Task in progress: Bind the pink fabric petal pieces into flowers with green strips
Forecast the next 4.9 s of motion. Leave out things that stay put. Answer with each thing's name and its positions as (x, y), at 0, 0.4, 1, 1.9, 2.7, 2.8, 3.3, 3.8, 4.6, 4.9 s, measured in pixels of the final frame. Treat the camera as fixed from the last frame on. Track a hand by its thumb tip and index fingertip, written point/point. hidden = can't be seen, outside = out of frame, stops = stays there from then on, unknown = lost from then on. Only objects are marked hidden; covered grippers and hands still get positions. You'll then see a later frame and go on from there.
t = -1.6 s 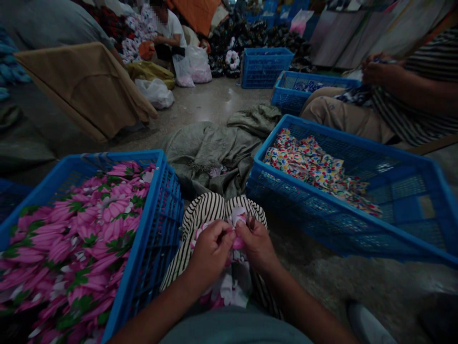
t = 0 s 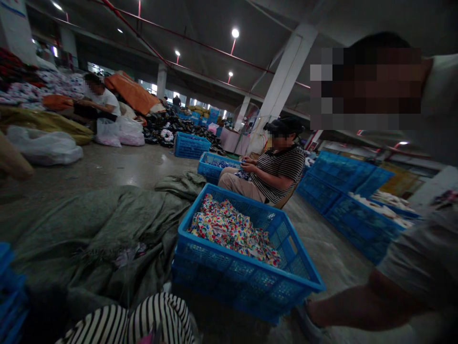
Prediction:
small dark thread snips: hidden hidden (188, 319) outside hidden hidden hidden outside outside outside

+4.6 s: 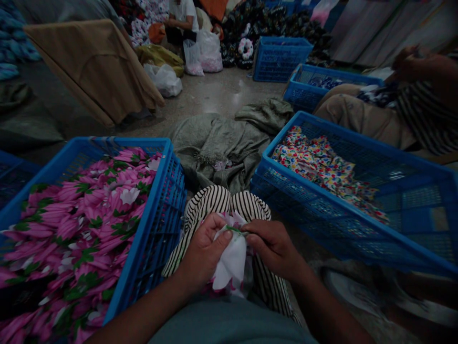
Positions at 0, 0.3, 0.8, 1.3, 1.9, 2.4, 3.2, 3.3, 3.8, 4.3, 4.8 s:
pink and white fabric flower with green base: (230, 256) (234, 260) (230, 242) (223, 246) (223, 238) (223, 236) (225, 238) (218, 237) (223, 228) (227, 229) (228, 230)
small dark thread snips: (247, 234) (246, 232) hidden hidden (244, 237) (234, 238) hidden hidden hidden hidden hidden
left hand: (236, 231)/(225, 233) (239, 236)/(233, 240) (231, 222)/(233, 222) (227, 220)/(228, 223) (223, 233)/(224, 236) (222, 231)/(220, 235) (223, 210)/(224, 210) (222, 210)/(222, 212) (225, 210)/(226, 214) (229, 222)/(226, 221) (227, 219)/(226, 223)
right hand: (248, 238)/(239, 239) (248, 235)/(242, 223) (240, 229)/(244, 234) (245, 224)/(246, 234) (243, 240)/(237, 234) (233, 243)/(230, 241) (247, 217)/(241, 224) (249, 217)/(246, 222) (226, 227)/(228, 227) (232, 216)/(232, 221) (230, 220)/(231, 227)

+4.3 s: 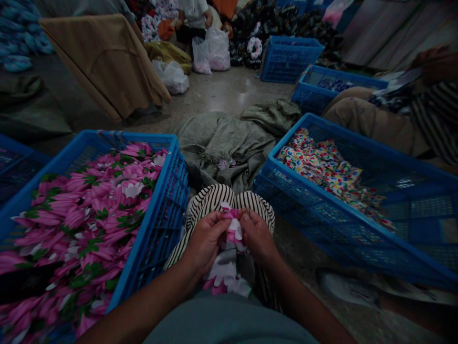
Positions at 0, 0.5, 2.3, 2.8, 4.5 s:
pink and white fabric flower with green base: (232, 227) (233, 228) hidden (89, 223) hidden
pink and white fabric flower with green base: hidden hidden (219, 264) (234, 270) (236, 243)
left hand: (235, 221)/(231, 219) (232, 217)/(231, 221) (118, 183)/(107, 196) (231, 270)/(228, 273) (222, 223)/(219, 230)
right hand: (237, 215)/(237, 220) (235, 219)/(236, 225) (278, 217)/(278, 228) (280, 220)/(281, 230) (244, 225)/(242, 228)

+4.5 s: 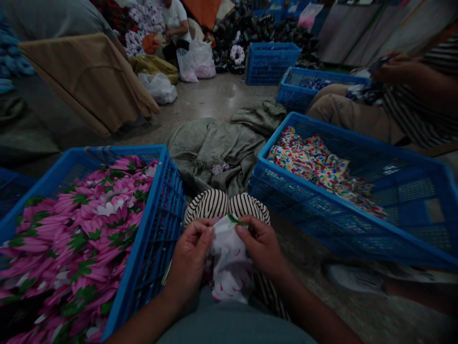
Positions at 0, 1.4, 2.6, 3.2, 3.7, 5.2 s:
pink and white fabric flower with green base: (228, 247) (221, 256) (221, 247) (210, 242) (220, 238) hidden
left hand: (213, 228)/(211, 236) (220, 231)/(217, 238) (214, 221)/(211, 225) (216, 220)/(214, 226) (215, 215)/(213, 217) (140, 236)/(132, 225)
right hand: (236, 228)/(234, 231) (239, 226)/(240, 234) (247, 224)/(237, 234) (241, 222)/(230, 231) (216, 236)/(218, 228) (266, 226)/(268, 238)

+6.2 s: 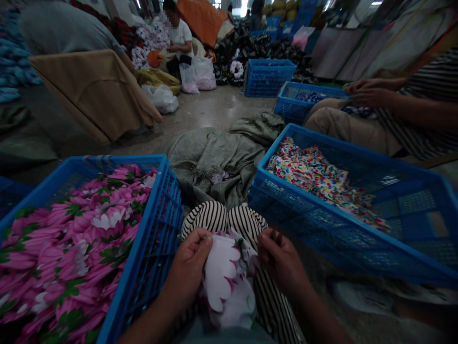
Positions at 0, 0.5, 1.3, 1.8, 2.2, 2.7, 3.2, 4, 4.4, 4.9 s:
pink and white fabric flower with green base: (220, 269) (227, 262) (227, 267) (229, 268) (224, 273) (224, 274) (223, 275) (224, 282) (224, 268) (225, 263)
left hand: (213, 239)/(213, 247) (223, 238)/(219, 240) (221, 237)/(218, 242) (222, 239)/(220, 243) (229, 252)/(228, 252) (229, 251)/(226, 253) (224, 251)/(222, 255) (226, 257)/(225, 263) (225, 248)/(223, 250) (212, 265)/(220, 269)
right hand: (258, 236)/(262, 247) (240, 237)/(241, 245) (240, 245)/(231, 239) (248, 236)/(240, 235) (233, 249)/(233, 251) (232, 254)/(230, 242) (252, 235)/(250, 236) (255, 233)/(247, 235) (241, 261)/(238, 256) (253, 235)/(255, 247)

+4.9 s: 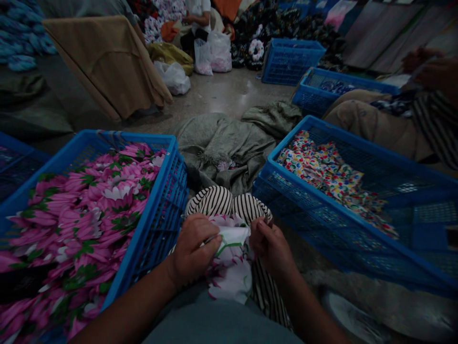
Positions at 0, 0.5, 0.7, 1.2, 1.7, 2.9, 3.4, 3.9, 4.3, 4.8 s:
pink and white fabric flower with green base: (229, 242) (229, 244) (234, 246) (233, 243) (234, 242) (230, 242) (229, 235) (234, 227) (229, 232) (215, 236)
small dark thread snips: hidden hidden hidden (243, 250) (241, 251) (239, 248) (253, 239) (265, 232) (259, 231) (272, 232)
left hand: (216, 242)/(225, 247) (217, 242)/(221, 250) (221, 244)/(229, 247) (225, 247)/(232, 252) (225, 248)/(232, 253) (225, 248)/(232, 251) (222, 221)/(220, 219) (227, 218)/(233, 221) (239, 234)/(237, 232) (205, 207)/(221, 231)
right hand: (258, 221)/(259, 232) (259, 221)/(258, 232) (261, 241)/(251, 244) (244, 251)/(244, 255) (243, 256)/(243, 257) (239, 255)/(239, 258) (260, 233)/(253, 224) (249, 231)/(248, 234) (247, 232)/(245, 236) (234, 246)/(231, 251)

